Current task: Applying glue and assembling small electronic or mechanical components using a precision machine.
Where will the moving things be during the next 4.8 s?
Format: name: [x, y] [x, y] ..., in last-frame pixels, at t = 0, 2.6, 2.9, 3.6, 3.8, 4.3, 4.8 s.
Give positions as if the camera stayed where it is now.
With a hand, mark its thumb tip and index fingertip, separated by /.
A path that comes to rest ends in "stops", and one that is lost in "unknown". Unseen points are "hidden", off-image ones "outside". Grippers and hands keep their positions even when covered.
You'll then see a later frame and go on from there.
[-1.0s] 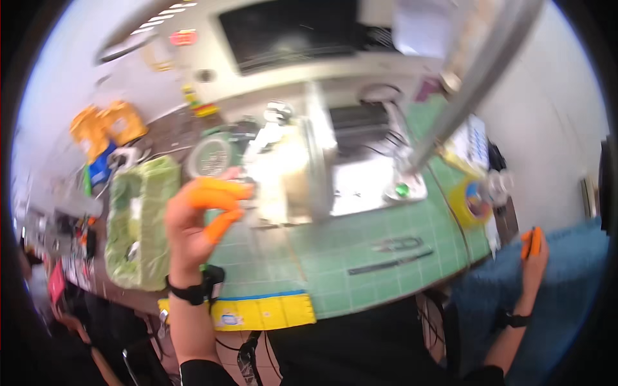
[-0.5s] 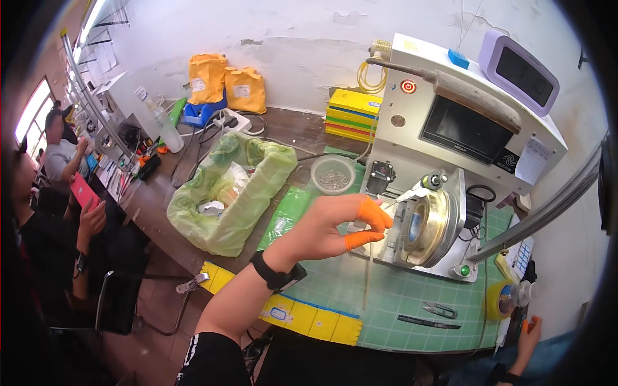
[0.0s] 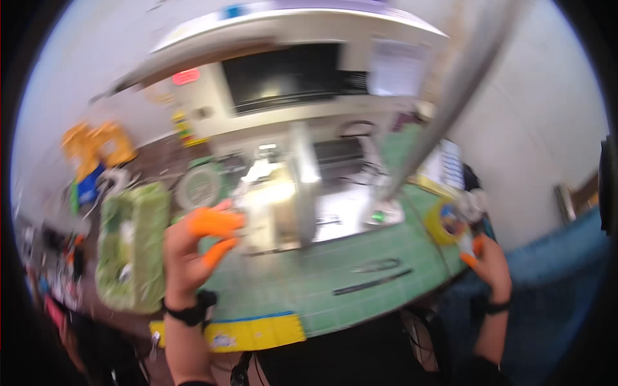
white squeeze glue bottle with needle tip: [467, 245] hidden hidden hidden [532, 199] [321, 151] [297, 163]

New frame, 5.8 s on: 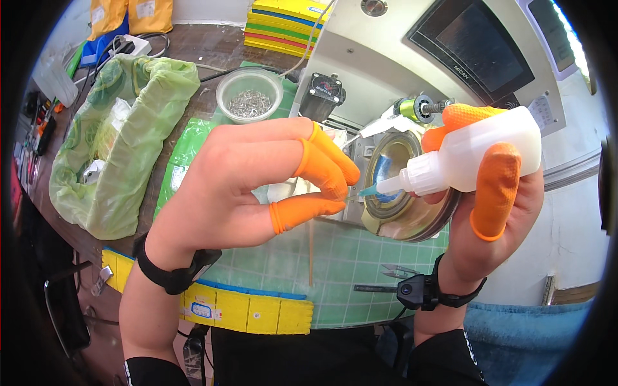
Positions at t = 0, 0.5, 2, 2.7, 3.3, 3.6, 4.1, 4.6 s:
white squeeze glue bottle with needle tip: [475, 152] [461, 143] [517, 252] [506, 252] stops
slim black utility knife: [384, 289] [384, 289] [384, 289] [384, 289] [386, 289] [433, 328] [535, 240] [489, 233]
left hand: [324, 203]/[326, 195] [312, 203]/[312, 188] [281, 170]/[270, 156] [278, 181]/[277, 168] [311, 186]/[313, 173] [310, 188]/[312, 176] [322, 189]/[325, 181] [321, 192]/[325, 185]
right hand: [502, 167]/[466, 103] [441, 174]/[436, 108] [516, 249]/[516, 245] [459, 300]/[466, 295] [391, 300]/[394, 282] [410, 338]/[410, 323] [538, 252]/[509, 196] [398, 221]/[435, 184]

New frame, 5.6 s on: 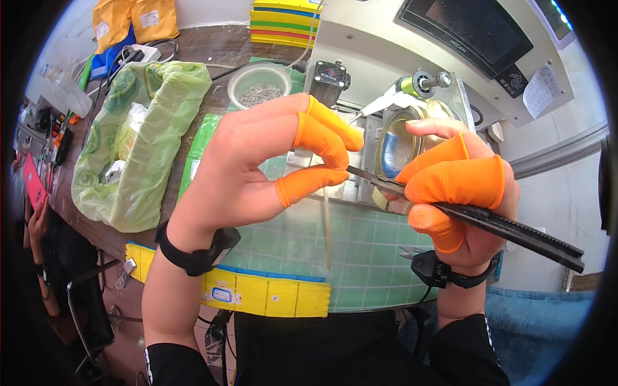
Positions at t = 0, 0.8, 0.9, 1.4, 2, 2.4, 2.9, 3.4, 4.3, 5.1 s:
slim black utility knife: [478, 217] [411, 269] [409, 268] stops
tiny metal pin with fine thread: [349, 171] hidden hidden hidden hidden hidden hidden [274, 383] [275, 336] [233, 332]
left hand: [329, 174]/[329, 167] [354, 171]/[348, 160] [357, 176]/[351, 165] [396, 173]/[388, 169] [243, 211]/[232, 198] [106, 375]/[102, 376] [164, 370]/[152, 370] outside/[258, 384] [275, 345]/[257, 329] [232, 336]/[224, 330]
right hand: [377, 248]/[406, 184] [424, 277]/[428, 264] [426, 276]/[430, 263] [487, 174]/[503, 169] [490, 219]/[496, 215] [516, 232]/[532, 209] outside/[261, 367] [277, 379]/[258, 371] [283, 335]/[284, 332] [250, 346]/[248, 332]

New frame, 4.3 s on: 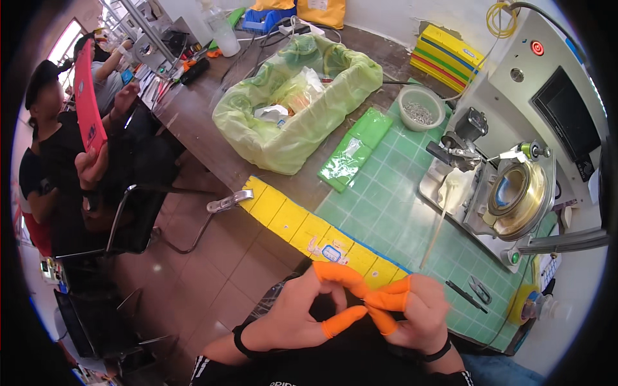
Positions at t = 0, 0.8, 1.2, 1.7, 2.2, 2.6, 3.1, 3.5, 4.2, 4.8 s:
tiny metal pin with fine thread: [365, 302] [326, 286] [344, 297] [347, 302] [318, 281] hidden hidden hidden hidden hidden
left hand: [358, 311]/[357, 289] [320, 291]/[321, 281] [329, 299]/[337, 293] [333, 302]/[343, 297] [295, 281]/[296, 276] [247, 249]/[251, 237] [255, 237]/[258, 223] [255, 230]/[254, 219] [257, 232]/[257, 222] [272, 213]/[274, 206]
right hand: [368, 306]/[378, 300] [335, 304]/[343, 290] [351, 304]/[352, 288] [352, 309]/[359, 294] [340, 295]/[346, 282] [331, 279]/[340, 272] [334, 279]/[339, 272] [333, 279]/[338, 272] [333, 278]/[339, 272] [355, 303]/[357, 296]

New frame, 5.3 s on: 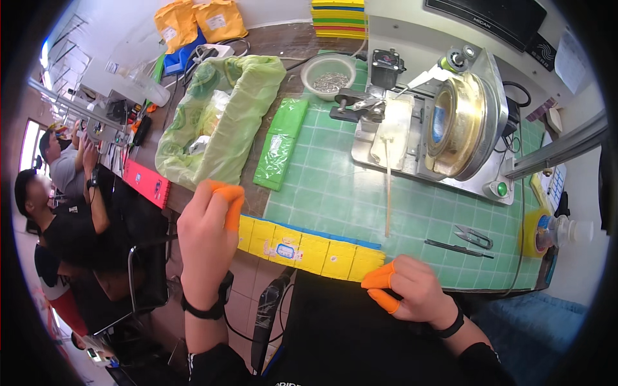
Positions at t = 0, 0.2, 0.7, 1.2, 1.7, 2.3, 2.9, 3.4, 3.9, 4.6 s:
left hand: [237, 203]/[235, 194] [255, 167]/[254, 164] [263, 165]/[260, 149] [168, 186]/[157, 147] [271, 217]/[271, 201] [260, 197]/[260, 179] [256, 169]/[261, 140] [289, 95]/[327, 58] [326, 88]/[331, 82] [324, 94]/[321, 86]
right hand: [372, 290]/[373, 285] [371, 288]/[374, 283] [370, 289]/[372, 283] [369, 288]/[371, 283] [366, 291]/[369, 286] [365, 290]/[371, 285] [366, 294]/[366, 283] [360, 284]/[361, 247] [362, 279]/[364, 253] [358, 284]/[360, 254]

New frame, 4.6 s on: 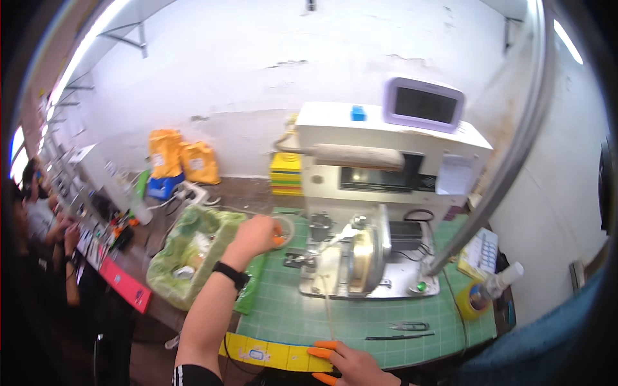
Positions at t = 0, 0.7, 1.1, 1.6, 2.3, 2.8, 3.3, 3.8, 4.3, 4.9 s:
tiny metal pin: hidden hidden hidden hidden hidden hidden hidden [310, 357] [309, 351] [305, 332]
left hand: [278, 242]/[276, 235] [277, 232]/[276, 229] [279, 226]/[276, 221] [277, 225]/[278, 223] [280, 225]/[282, 222] [277, 226]/[281, 225] [267, 269]/[267, 263] [303, 362]/[299, 353] [303, 356]/[296, 345] [306, 343]/[304, 331]
right hand: [318, 374]/[315, 352] [326, 343]/[329, 323] [321, 347]/[322, 326] [316, 349]/[317, 329] [316, 346]/[314, 325] [317, 345]/[316, 325] [321, 347]/[319, 331] [313, 363]/[311, 351] [312, 353]/[311, 343] [319, 338]/[324, 332]

